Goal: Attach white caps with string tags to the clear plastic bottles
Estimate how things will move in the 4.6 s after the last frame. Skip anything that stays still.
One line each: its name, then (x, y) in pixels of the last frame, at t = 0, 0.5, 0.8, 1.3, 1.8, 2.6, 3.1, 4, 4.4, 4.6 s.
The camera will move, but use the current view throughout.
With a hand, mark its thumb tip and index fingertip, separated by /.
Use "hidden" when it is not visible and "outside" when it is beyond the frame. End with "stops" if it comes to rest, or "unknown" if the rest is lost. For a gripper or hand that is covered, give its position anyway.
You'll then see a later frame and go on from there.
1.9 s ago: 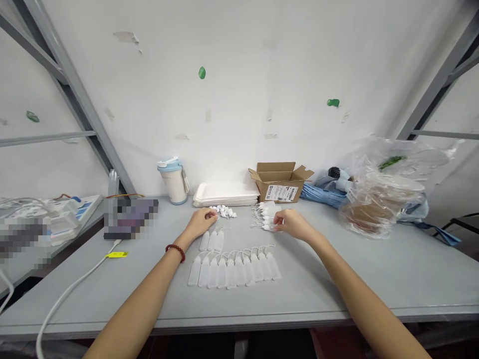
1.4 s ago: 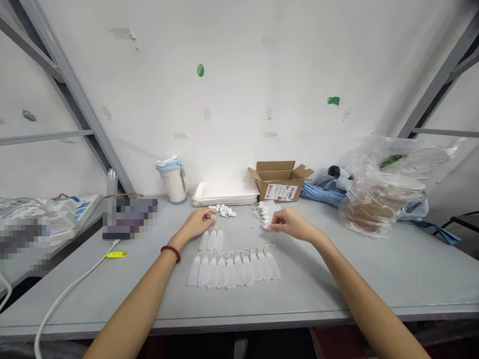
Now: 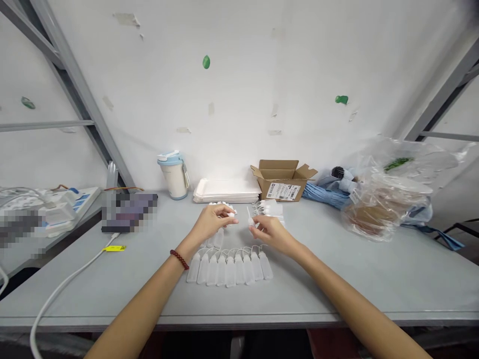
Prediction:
small white cap: (232, 215) (239, 221) (239, 220) hidden hidden hidden (248, 224) (243, 222) (243, 224) hidden
left hand: (239, 220)/(235, 216) (245, 227)/(243, 223) (247, 226)/(241, 225) (243, 217)/(245, 221) (245, 226)/(243, 227) (246, 221)/(239, 233) (248, 224)/(244, 236) (246, 217)/(240, 234) (248, 228)/(243, 233) (247, 221)/(248, 230)
right hand: (250, 228)/(252, 233) (247, 231)/(243, 230) (249, 228)/(247, 224) (250, 218)/(251, 219) (251, 228)/(252, 229) (255, 220)/(257, 225) (257, 216)/(259, 224) (252, 223)/(250, 223) (253, 223)/(253, 229) (254, 220)/(252, 227)

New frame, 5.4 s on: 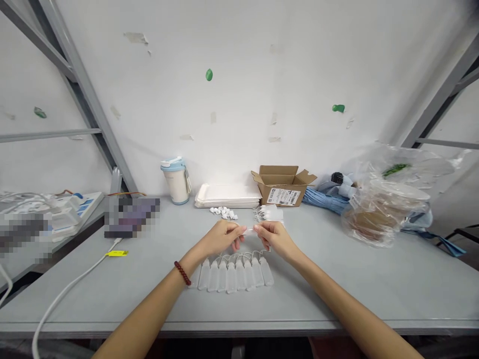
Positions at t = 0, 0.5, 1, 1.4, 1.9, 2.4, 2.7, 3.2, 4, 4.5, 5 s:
clear plastic bottle: (250, 231) (250, 231) (267, 198) (269, 202) (272, 205) stops
clear plastic bottle: hidden hidden (221, 243) (221, 243) (221, 243) (221, 245) (222, 245) (240, 232) (235, 227) stops
small white cap: hidden hidden (260, 197) (263, 202) (264, 206) (262, 207) (262, 207) (262, 207) (262, 207) (262, 207) hidden
small white cap: hidden hidden hidden hidden (207, 214) (214, 212) (214, 211) (221, 213) (229, 218) stops
left hand: (248, 229)/(242, 245) (249, 235)/(242, 245) (211, 214)/(214, 212) (209, 216)/(218, 210) (208, 217)/(213, 213) (218, 215)/(214, 208) (218, 214)/(215, 208) (226, 218)/(221, 214) (233, 217)/(230, 216) (233, 218)/(229, 214) (233, 218)/(233, 207)
right hand: (255, 226)/(262, 239) (254, 228)/(259, 240) (271, 199)/(266, 195) (274, 202)/(269, 198) (279, 203)/(274, 200) (223, 243)/(217, 246) (227, 244)/(221, 247) (238, 234)/(235, 236) (236, 235)/(235, 240) (241, 226)/(239, 229) (241, 226)/(243, 226)

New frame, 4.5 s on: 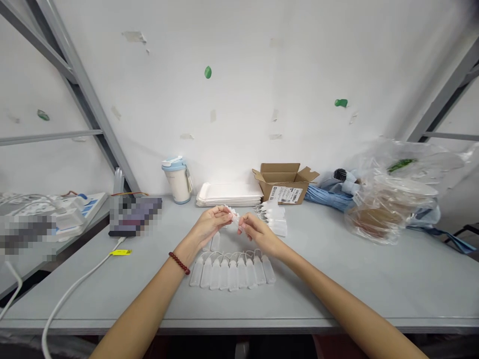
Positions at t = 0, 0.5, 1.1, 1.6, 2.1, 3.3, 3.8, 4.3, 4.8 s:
small white cap: (231, 214) (235, 214) (234, 214) (235, 213) (236, 215) (238, 221) (237, 222) (238, 222) (234, 220)
left hand: (235, 216)/(231, 212) (235, 216)/(235, 205) (235, 211)/(237, 207) (235, 214)/(238, 211) (238, 218)/(241, 211) (241, 220)/(242, 224) (241, 217)/(235, 230) (241, 218)/(240, 225) (239, 212)/(232, 227)
right hand: (243, 224)/(241, 227) (243, 223)/(245, 224) (243, 223)/(245, 223) (246, 219)/(247, 221) (247, 218)/(247, 222) (247, 217)/(249, 222) (247, 217)/(247, 222) (248, 214)/(248, 222) (245, 225)/(240, 222)

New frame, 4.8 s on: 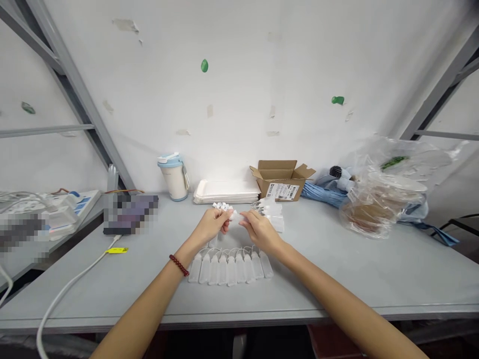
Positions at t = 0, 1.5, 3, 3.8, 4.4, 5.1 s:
clear plastic bottle: (238, 217) (246, 218) (270, 201) stops
clear plastic bottle: (266, 264) (266, 264) (266, 264) (267, 267) (268, 261) (248, 218)
small white cap: (231, 216) hidden (263, 201) (264, 202) (264, 202) hidden
small white cap: hidden hidden (222, 212) (216, 211) (220, 213) (234, 213)
left hand: (236, 209)/(229, 224) (242, 217)/(240, 225) (221, 215)/(225, 213) (216, 217)/(218, 214) (221, 216)/(221, 213) (232, 215)/(235, 212)
right hand: (242, 221)/(237, 219) (246, 213)/(253, 225) (274, 202)/(270, 199) (268, 261)/(267, 268) (265, 258)/(265, 264) (246, 229)/(244, 226)

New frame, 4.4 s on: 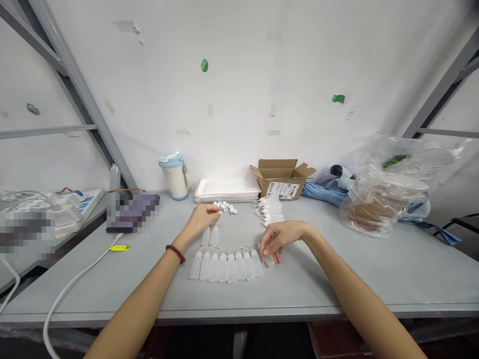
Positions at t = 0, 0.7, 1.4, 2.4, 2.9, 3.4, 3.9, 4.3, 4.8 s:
clear plastic bottle: (268, 258) (249, 216) (239, 220) (244, 218) (243, 218) (242, 214) (243, 219) (242, 217) (243, 214)
small white cap: (221, 211) (234, 211) (234, 212) (236, 215) (236, 216) (236, 213) (237, 218) (236, 216) (236, 213)
left hand: (221, 214)/(222, 211) (232, 213)/(236, 210) (233, 210)/(235, 207) (236, 215)/(235, 214) (237, 216)/(234, 214) (237, 212)/(235, 214) (243, 216)/(240, 222) (241, 213)/(238, 225) (239, 209)/(237, 222)
right hand: (265, 256)/(265, 261) (246, 227)/(244, 224) (247, 235)/(239, 236) (252, 223)/(252, 218) (244, 218)/(246, 216) (246, 212)/(250, 223) (245, 211)/(249, 227) (246, 211)/(250, 225) (247, 216)/(243, 215)

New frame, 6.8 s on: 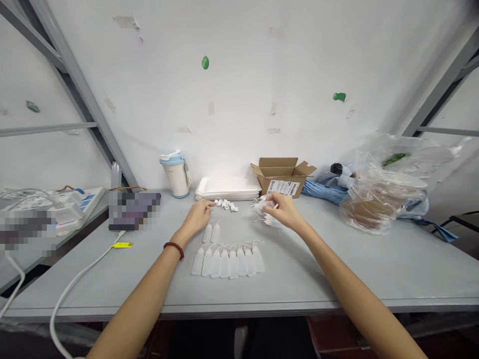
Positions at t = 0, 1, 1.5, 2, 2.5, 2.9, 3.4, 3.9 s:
clear plastic bottle: (258, 259) (258, 259) (258, 259) (259, 261) (255, 235) (247, 212) (239, 217) (243, 215)
small white cap: hidden hidden hidden (225, 214) (223, 210) (235, 212) stops
left hand: (211, 207)/(217, 206) (230, 210)/(232, 214) (232, 215)/(239, 217) (225, 214)/(230, 212) (225, 212)/(227, 206) (235, 217)/(236, 211) (235, 210)/(237, 210) (239, 213)/(238, 217)
right hand: (266, 207)/(266, 205) (279, 217)/(279, 212) (264, 220)/(269, 223) (262, 264)/(259, 267) (254, 239)/(251, 242) (249, 220)/(244, 221) (249, 226)/(243, 227) (247, 217)/(245, 212)

